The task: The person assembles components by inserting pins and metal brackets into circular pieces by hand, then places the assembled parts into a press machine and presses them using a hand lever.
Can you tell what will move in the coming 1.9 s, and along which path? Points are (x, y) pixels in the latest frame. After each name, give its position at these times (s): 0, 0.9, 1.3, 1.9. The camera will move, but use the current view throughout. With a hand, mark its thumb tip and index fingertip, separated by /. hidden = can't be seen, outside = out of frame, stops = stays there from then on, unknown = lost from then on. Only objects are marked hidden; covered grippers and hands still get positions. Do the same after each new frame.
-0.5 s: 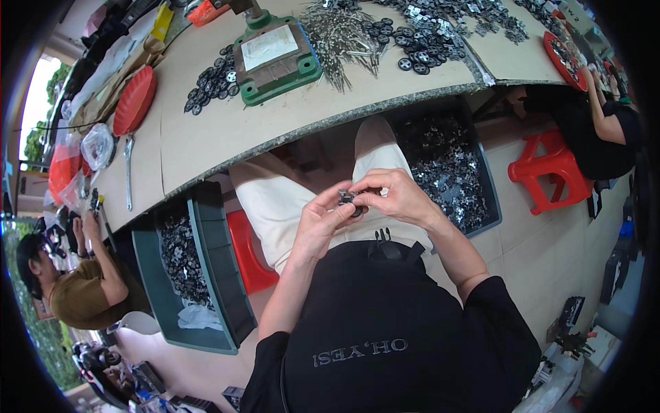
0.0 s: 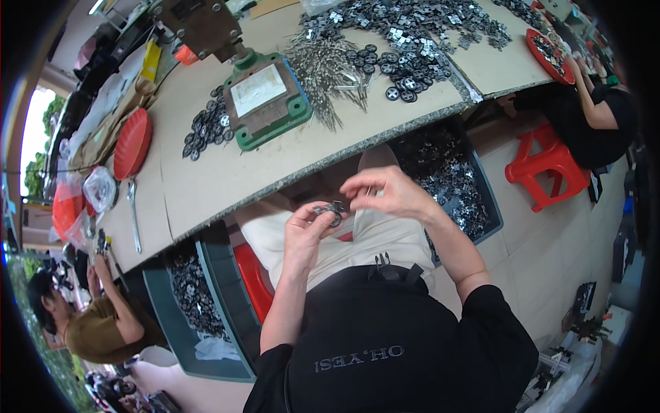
black wheel, pin and metal bracket assembly: (332, 212) (317, 170) (325, 171) (331, 172)
small black circular wheel piece: hidden (375, 63) (346, 110) (341, 157)
left hand: (330, 214)/(331, 205) (312, 168)/(312, 159) (319, 169)/(320, 158) (336, 172)/(336, 160)
right hand: (356, 204)/(348, 192) (372, 72)/(372, 60) (353, 111)/(339, 104) (349, 160)/(332, 150)

